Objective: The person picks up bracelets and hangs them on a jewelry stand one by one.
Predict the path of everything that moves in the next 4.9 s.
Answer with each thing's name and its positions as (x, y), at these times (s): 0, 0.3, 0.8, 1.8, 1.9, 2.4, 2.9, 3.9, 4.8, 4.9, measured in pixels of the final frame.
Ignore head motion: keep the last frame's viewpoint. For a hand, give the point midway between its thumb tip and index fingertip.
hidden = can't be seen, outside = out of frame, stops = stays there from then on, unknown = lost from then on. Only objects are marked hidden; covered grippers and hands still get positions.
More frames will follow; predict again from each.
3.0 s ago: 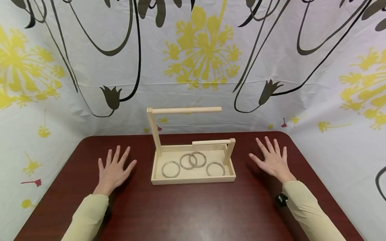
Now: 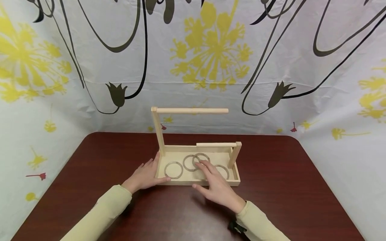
translucent pale pink bangle: (174, 170) (174, 170) (174, 170) (174, 170) (173, 170) (174, 169) (175, 164) (176, 160) (196, 149) (199, 147)
right hand: (197, 174) (188, 171) (181, 166) (174, 169) (174, 169) (176, 168) (176, 164) (175, 160) (196, 148) (200, 147)

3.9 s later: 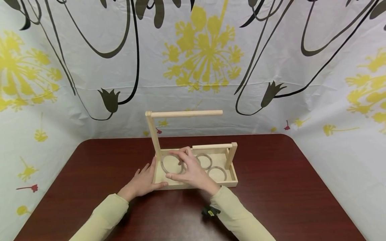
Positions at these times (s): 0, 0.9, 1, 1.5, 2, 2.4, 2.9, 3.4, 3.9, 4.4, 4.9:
translucent pale pink bangle: (172, 164) (191, 151) (194, 150) (209, 143) (221, 130) (226, 120) (222, 117) (216, 118) (210, 118) (204, 118) (193, 119)
right hand: (171, 164) (192, 150) (196, 149) (210, 141) (222, 129) (230, 119) (225, 116) (219, 117) (213, 117) (207, 117) (196, 118)

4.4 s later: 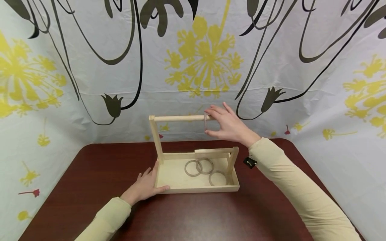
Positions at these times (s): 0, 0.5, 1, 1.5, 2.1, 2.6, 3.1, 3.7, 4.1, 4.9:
translucent pale pink bangle: (206, 123) (195, 123) (185, 123) (175, 124) (169, 124) stops
right hand: (208, 122) (197, 122) (188, 123) (178, 123) (173, 123) (178, 121) (186, 129) (190, 146) (192, 161) (197, 169)

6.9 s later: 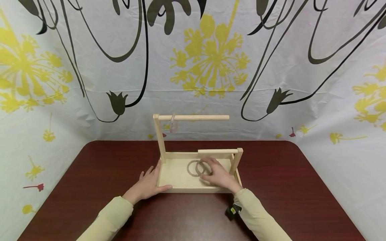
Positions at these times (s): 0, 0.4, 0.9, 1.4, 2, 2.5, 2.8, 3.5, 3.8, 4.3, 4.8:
translucent pale pink bangle: (204, 168) (198, 172) (192, 175) (187, 175) (188, 175) (187, 173) (185, 173) (186, 172) (188, 166) (195, 162) (201, 155)
translucent grayish pink bangle: (195, 168) (192, 172) (186, 176) stops
right hand: (203, 168) (198, 175) (192, 176) (188, 175) (187, 175) (186, 173) (183, 173) (184, 172) (185, 167) (194, 160) (202, 155)

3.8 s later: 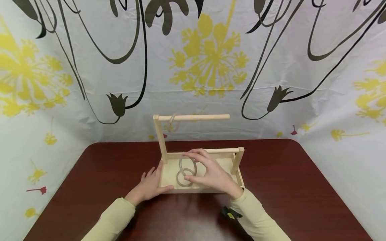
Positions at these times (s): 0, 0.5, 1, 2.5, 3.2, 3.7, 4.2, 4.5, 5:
translucent pale pink bangle: (188, 166) (195, 161) (202, 155) (232, 127) (222, 121) (214, 121) (206, 122) (201, 122) (194, 122)
right hand: (186, 167) (195, 160) (202, 154) (234, 126) (224, 120) (217, 121) (208, 121) (204, 122) (197, 121)

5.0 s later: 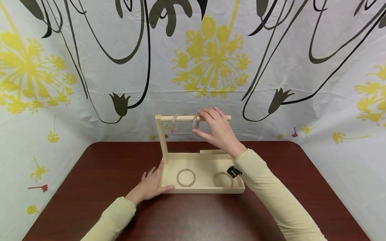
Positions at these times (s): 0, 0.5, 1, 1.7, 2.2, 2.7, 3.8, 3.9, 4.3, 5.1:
right hand: (199, 122) (197, 122) (204, 121) (227, 131) (240, 143) (246, 155) (241, 170) (241, 170) (241, 172) (241, 174)

